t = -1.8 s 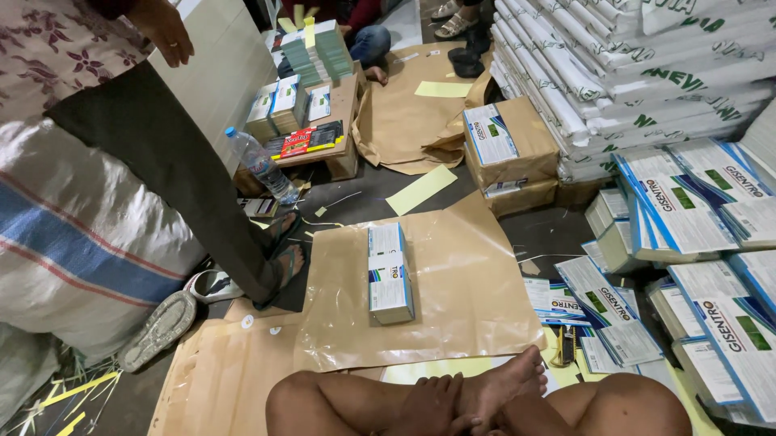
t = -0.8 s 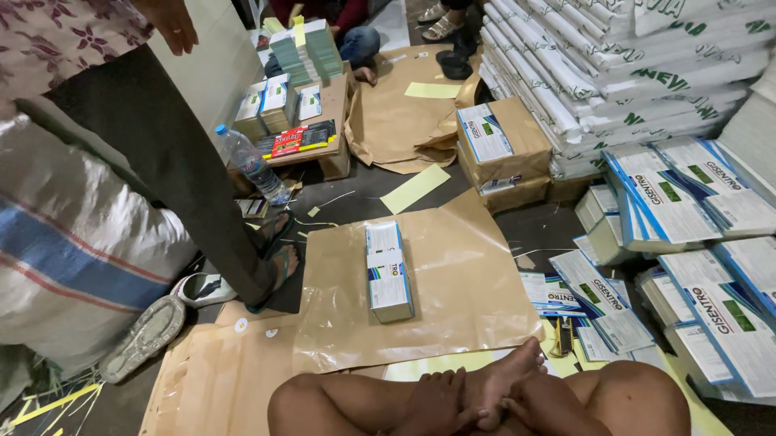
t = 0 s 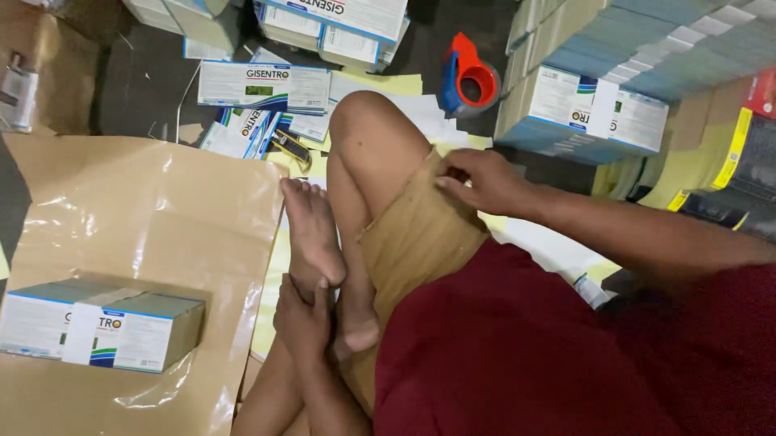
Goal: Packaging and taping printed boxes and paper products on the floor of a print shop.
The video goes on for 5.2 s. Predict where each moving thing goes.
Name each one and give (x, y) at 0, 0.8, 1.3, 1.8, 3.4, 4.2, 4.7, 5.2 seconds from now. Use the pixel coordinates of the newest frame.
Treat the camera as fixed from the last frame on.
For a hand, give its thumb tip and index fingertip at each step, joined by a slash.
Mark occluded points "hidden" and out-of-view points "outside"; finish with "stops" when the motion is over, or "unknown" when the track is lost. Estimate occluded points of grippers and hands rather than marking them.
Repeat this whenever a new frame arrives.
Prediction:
banded bundle of printed Gisentro cartons: (584, 111) (654, 72) (651, 68) (640, 84) (327, 182) (110, 242) (111, 232) (77, 272)
left hand: (324, 279)/(286, 272) (580, 70)/(559, 93) (583, 79)/(570, 98) (577, 83)/(531, 95) (227, 241)/(247, 207) (168, 286)/(108, 303) (154, 278)/(126, 289) (123, 288)/(125, 283)
right hand: (445, 186)/(452, 177) (611, 156)/(622, 144) (617, 154)/(623, 144) (649, 148)/(631, 135) (386, 151)/(377, 135) (152, 198)/(80, 196) (138, 181)/(71, 183) (45, 247)/(43, 249)

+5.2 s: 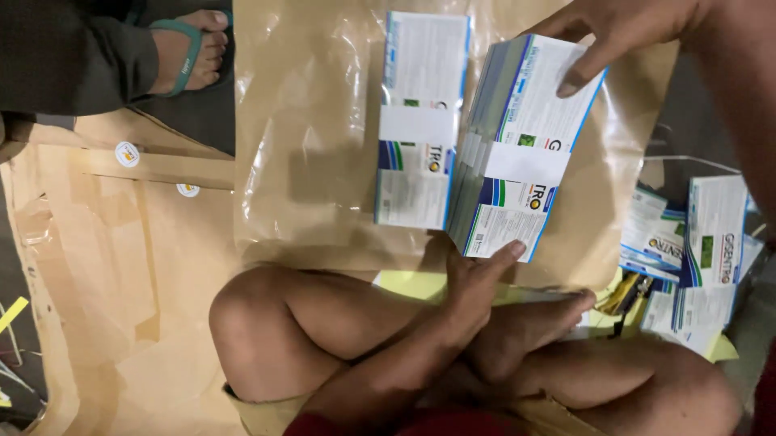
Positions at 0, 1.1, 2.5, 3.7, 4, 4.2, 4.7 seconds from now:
banded bundle of printed Gisentro cartons: (524, 151) (531, 134) (468, 155) (476, 139) (458, 181) (460, 204) (446, 225)
banded bundle of printed Gisentro cartons: (421, 121) (421, 121) hidden (398, 133) (384, 161) (388, 162) (369, 121)
glossy brown wrapping paper sheet: (458, 133) (458, 133) (458, 133) (458, 133) (458, 133) (458, 133) (402, 103)
left hand: (518, 249)/(509, 223) (517, 265)/(506, 247) unknown
right hand: (564, 94)/(531, 44) (594, 65)/(597, 59) (433, 228)/(430, 226) (500, 254)/(502, 232) (486, 171)/(517, 155) (463, 180)/(461, 162) (573, 152)/(610, 144)

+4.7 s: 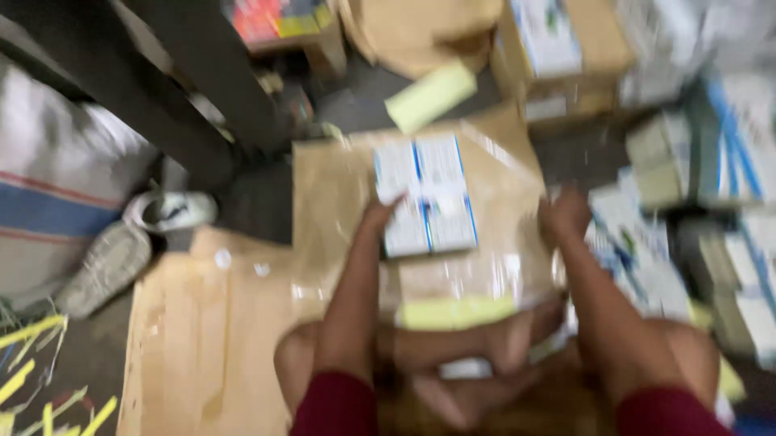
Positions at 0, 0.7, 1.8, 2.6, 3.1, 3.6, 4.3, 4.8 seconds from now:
glossy brown wrapping paper sheet: (422, 218) (427, 237) (425, 223) (413, 224) (417, 213) (423, 222) (425, 233) (427, 233)
left hand: (407, 201)/(394, 196) (406, 214)/(401, 214) (411, 207)/(383, 206) (418, 201)/(362, 194) (421, 197)/(362, 186) (431, 192)/(378, 181) (429, 211)/(373, 199) (420, 207)/(374, 196)
right hand: (539, 204)/(562, 196) (527, 226)/(530, 215) (424, 233)/(432, 204) (428, 214)/(430, 190) (422, 208)/(424, 179) (435, 122)/(436, 127) (432, 219)/(438, 192) (427, 226)/(434, 194)

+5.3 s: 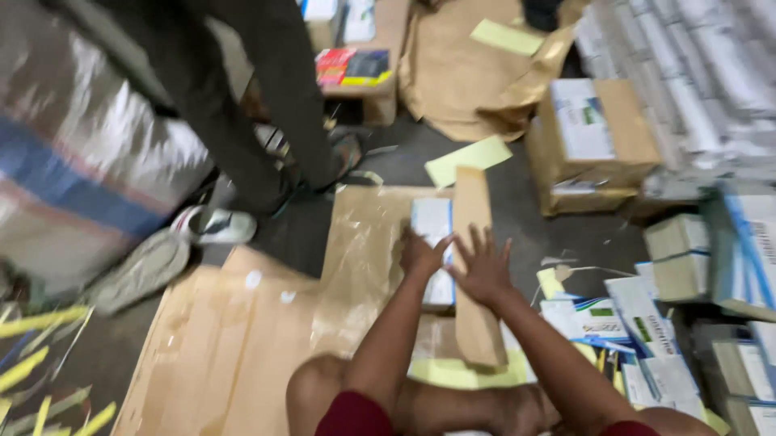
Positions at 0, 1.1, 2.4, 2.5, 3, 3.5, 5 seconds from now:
glossy brown wrapping paper sheet: (456, 269) (446, 289) (448, 277) (446, 277) (442, 271) (445, 298) (474, 283)
left hand: (449, 248)/(403, 237) (328, 286)/(318, 288) (442, 256)/(427, 260) (444, 262)/(426, 260) (441, 261)/(436, 264) (447, 295)/(438, 279) (471, 378)/(476, 365)
right hand: (443, 276)/(454, 242) (442, 283)/(455, 248) (442, 263)/(445, 243) (447, 265)/(442, 245) (441, 282)/(439, 250) (450, 289)/(439, 272) (466, 290)/(463, 259)

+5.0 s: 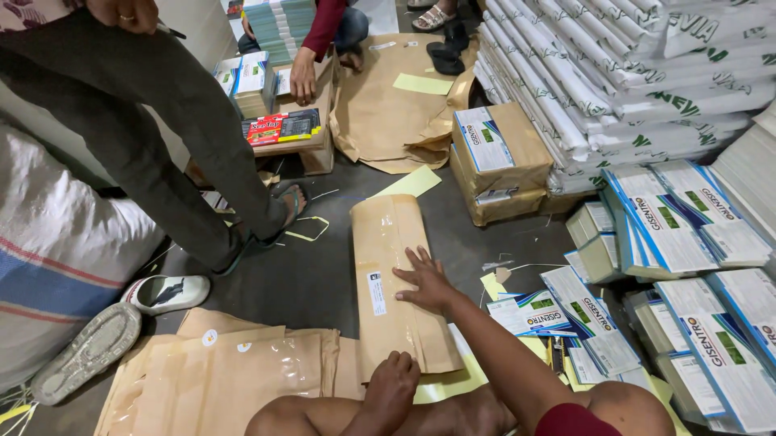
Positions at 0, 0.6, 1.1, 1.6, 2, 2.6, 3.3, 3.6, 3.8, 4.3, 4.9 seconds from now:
glossy brown wrapping paper sheet: (400, 288) (400, 288) (400, 288) (400, 288) (400, 288) (400, 288) (400, 288) (400, 288) (400, 288) (395, 286) (378, 261)
left hand: (408, 382)/(412, 369) (410, 385)/(412, 378) (409, 387)/(411, 379) (386, 383)/(390, 365) (392, 381)/(395, 376) (390, 381)/(395, 378) (393, 62)/(374, 19) (419, 140)/(410, 115) (387, 251)/(365, 228) (377, 282)/(355, 266) (367, 276)/(350, 261)
right hand: (398, 300)/(394, 272) (395, 301)/(392, 273) (395, 301)/(391, 273) (395, 301)/(391, 273) (394, 301)/(391, 273) (394, 301)/(391, 273) (390, 303)/(386, 274) (391, 302)/(388, 274) (387, 304)/(385, 277) (388, 303)/(385, 276) (398, 278)/(390, 253)

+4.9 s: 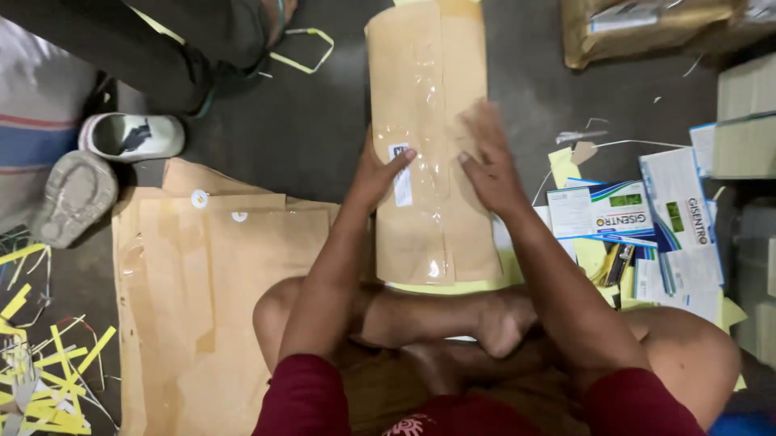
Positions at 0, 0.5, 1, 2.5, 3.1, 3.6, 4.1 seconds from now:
glossy brown wrapping paper sheet: (432, 145) (441, 135) (459, 149) (443, 167) (482, 183) (490, 185) (442, 188)
red and blue tape dispenser: (746, 425) (746, 425) (746, 425) (746, 425) (746, 425) outside hidden
left hand: (413, 156)/(390, 124) (424, 146)/(394, 114) (431, 158)/(388, 105) (456, 213)/(424, 175) (481, 237)/(453, 207) (525, 209)/(480, 176) (490, 209)/(459, 180)
right hand: (457, 167)/(451, 128) (469, 150)/(497, 92) (463, 171)/(487, 135) (458, 181)/(456, 147) (468, 191)/(469, 173) outside unknown

